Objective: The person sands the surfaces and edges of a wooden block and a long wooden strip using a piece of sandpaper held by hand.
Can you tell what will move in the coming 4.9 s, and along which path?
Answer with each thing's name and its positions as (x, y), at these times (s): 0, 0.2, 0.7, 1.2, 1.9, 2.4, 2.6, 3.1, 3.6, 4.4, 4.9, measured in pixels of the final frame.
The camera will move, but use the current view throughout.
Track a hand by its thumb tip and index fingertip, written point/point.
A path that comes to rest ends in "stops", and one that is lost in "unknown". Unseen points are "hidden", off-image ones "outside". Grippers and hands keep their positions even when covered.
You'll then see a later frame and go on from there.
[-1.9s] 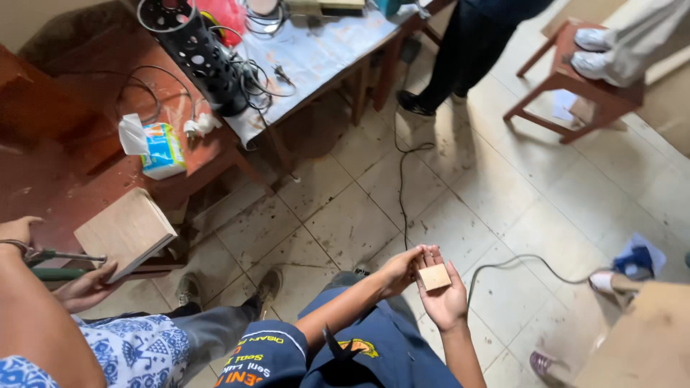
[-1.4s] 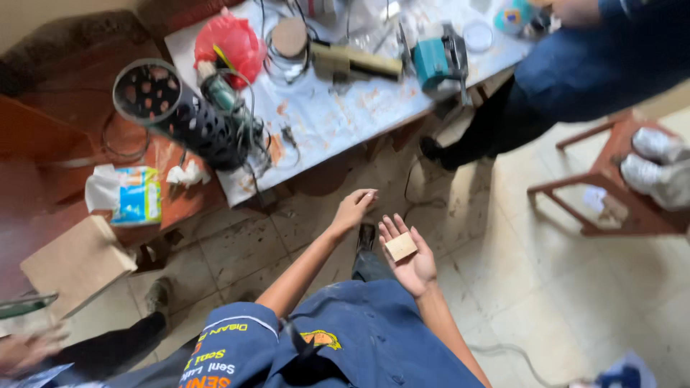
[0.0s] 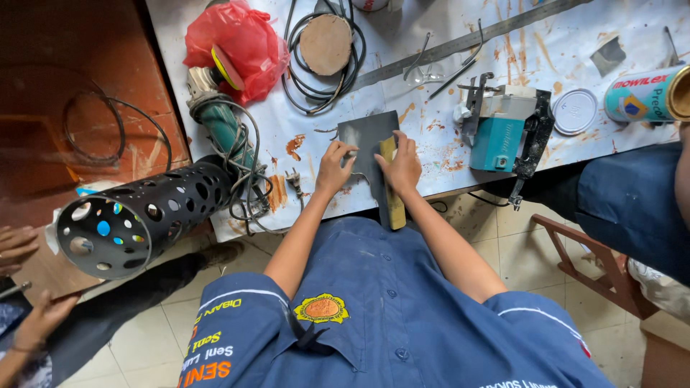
left hand: (354, 158)/(358, 149) (348, 157)/(341, 132) (350, 155)/(341, 139) (353, 151)/(351, 117) (350, 141)/(349, 123) (362, 130)/(365, 123) (362, 128)/(363, 123) (364, 134)/(366, 132) (362, 129)/(365, 127) (362, 142)/(357, 122) (355, 138)/(350, 136)
right hand: (376, 158)/(394, 132) (386, 155)/(397, 132) (418, 156)/(421, 144) (397, 136)/(399, 112) (392, 149)/(396, 147) (370, 129)/(370, 126) (371, 129)/(370, 128) (370, 130)/(369, 129) (368, 129)/(365, 130) (366, 127)/(363, 120) (365, 132)/(364, 135)

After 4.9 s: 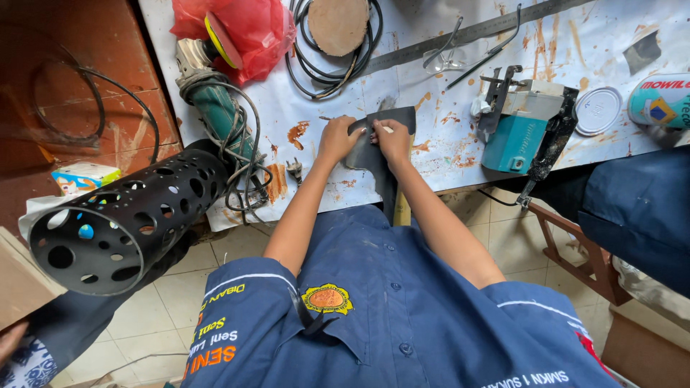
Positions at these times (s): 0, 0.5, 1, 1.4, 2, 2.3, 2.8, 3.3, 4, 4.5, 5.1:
large dark sandpaper sheet with yellow back: (388, 162) (382, 158) (390, 155) (388, 158) (389, 163) (389, 164) (393, 166) (335, 207) (335, 207) (335, 207) hidden
small dark sandpaper piece: hidden hidden hidden (363, 150) (368, 157) (370, 173) (358, 206) (363, 164) (321, 169) (294, 145) (272, 160)
left hand: (364, 127)/(358, 125) (366, 132)/(366, 134) (364, 140)/(364, 140) (352, 149)/(358, 147) (353, 153)/(358, 157) (361, 166)/(363, 173) (354, 205)/(353, 206) (365, 167)/(350, 158) (311, 161)/(304, 146) (278, 139)/(275, 147) (260, 156)/(261, 133)
right hand: (375, 122)/(374, 125) (372, 121)/(374, 125) (374, 119)/(377, 124) (374, 121)/(375, 125) (378, 131)/(376, 139) (378, 132)/(376, 139) (378, 128)/(375, 136) (397, 132)/(372, 137) (315, 162)/(314, 148) (288, 142)/(289, 93) (252, 160)/(239, 124)

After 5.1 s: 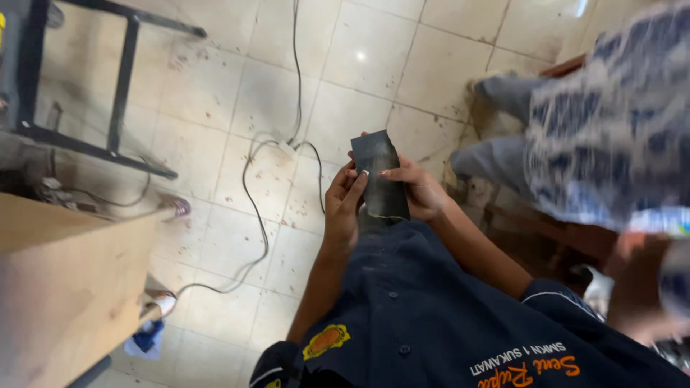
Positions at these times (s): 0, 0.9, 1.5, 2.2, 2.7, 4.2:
small dark sandpaper piece: (379, 175) (332, 190) (334, 190) (305, 177) (299, 177) (196, 156)
left hand: (365, 174)/(361, 158) (322, 183)/(321, 185) (325, 185)/(326, 175) (295, 177)/(297, 166) (294, 173)/(295, 172) (189, 152)/(196, 152)
right hand: (373, 171)/(362, 142) (320, 182)/(318, 167) (330, 186)/(324, 171) (297, 171)/(294, 163) (292, 173)/(294, 170) (286, 131)/(277, 136)

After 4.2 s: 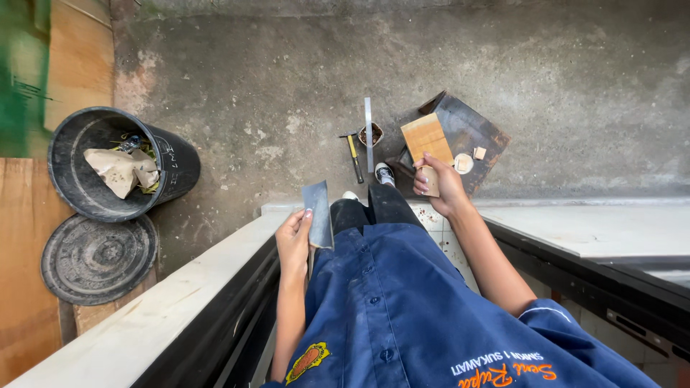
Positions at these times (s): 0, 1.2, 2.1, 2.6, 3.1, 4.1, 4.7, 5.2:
small wooden block: (430, 181) (275, 180) (136, 189) (118, 146) (108, 160) hidden outside outside
small dark sandpaper piece: (317, 214) (176, 210) (1, 231) (1, 180) (67, 171) (20, 200) outside outside
left hand: (311, 213)/(312, 210) (160, 207)/(168, 204) outside outside (50, 166)/(59, 162) outside outside outside
right hand: (426, 154)/(416, 164) (267, 178)/(276, 170) (140, 201)/(131, 178) (115, 152)/(115, 136) (108, 165)/(112, 154) (47, 195)/(51, 201) outside outside

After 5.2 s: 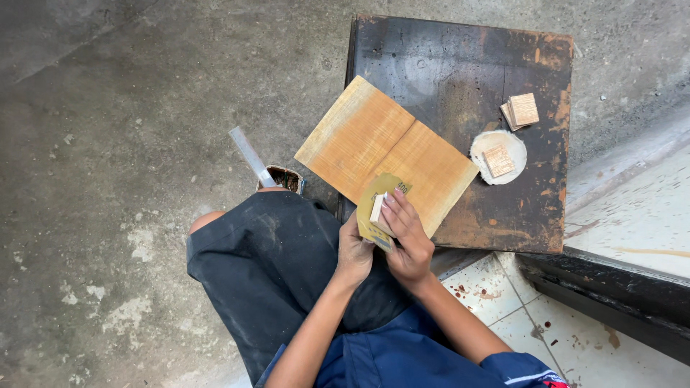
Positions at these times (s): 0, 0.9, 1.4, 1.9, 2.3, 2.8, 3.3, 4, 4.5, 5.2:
small wooden block: (382, 212) (248, 207) (194, 213) (148, 217) (113, 225) (105, 225) (105, 227) (109, 246) (151, 231) (202, 213)
small dark sandpaper piece: (377, 210) (256, 213) (196, 218) (151, 223) (116, 230) (106, 233) (105, 234) (110, 253) (176, 219) (200, 224)
rectangular wooden board: (386, 160) (386, 160) (386, 160) (386, 160) (386, 160) (386, 160) (386, 160) (386, 160) (177, 181) (202, 191)
left hand: (371, 236)/(381, 206) (264, 224)/(266, 207) (204, 226)/(206, 219) (155, 235)/(163, 224) (113, 240)/(124, 225) (108, 246)/(121, 215) (110, 253)/(124, 215) (103, 275)/(109, 241) (115, 193)/(102, 141) (92, 173)/(92, 174)
right hand: (375, 234)/(381, 209) (250, 234)/(249, 210) (199, 234)/(212, 209) (152, 237)/(151, 221) (122, 247)/(143, 215) (108, 246)/(123, 224) (103, 245)/(111, 227) (123, 260)/(134, 237) (175, 219)/(178, 210) (202, 229)/(210, 214)

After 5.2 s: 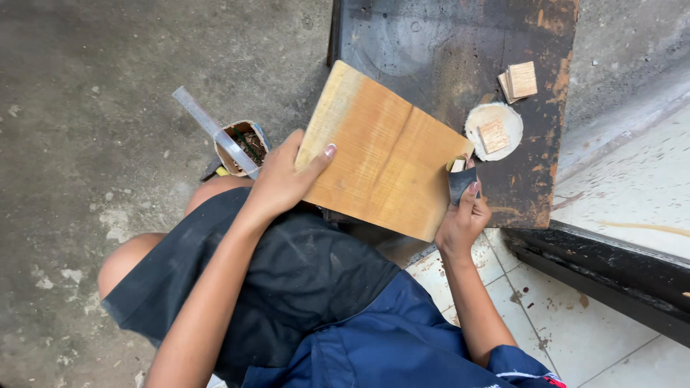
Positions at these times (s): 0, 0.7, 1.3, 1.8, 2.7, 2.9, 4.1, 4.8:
small wooden block: (458, 166) (561, 79) hidden hidden hidden hidden hidden hidden
small dark sandpaper piece: (461, 180) (546, 102) (444, 80) (416, 112) (420, 110) (430, 98) (462, 65) (478, 36)
rectangular wooden board: (385, 154) (418, 154) (368, 142) (382, 144) (382, 141) (384, 143) (387, 138) (386, 129)
left hand: (339, 153)/(314, 160) (346, 204)/(349, 181) (346, 185)/(323, 163) (355, 185)/(337, 165) (357, 183)/(339, 162) (359, 186)/(343, 165) (360, 183)/(343, 163) (359, 180)/(341, 161)
right hand: (476, 182)/(468, 164) (589, 111)/(566, 79) (462, 98)/(457, 66) (409, 127)/(408, 112) (396, 130)/(402, 115) (421, 116)/(422, 106) (452, 83)/(449, 78) (471, 57)/(473, 37)

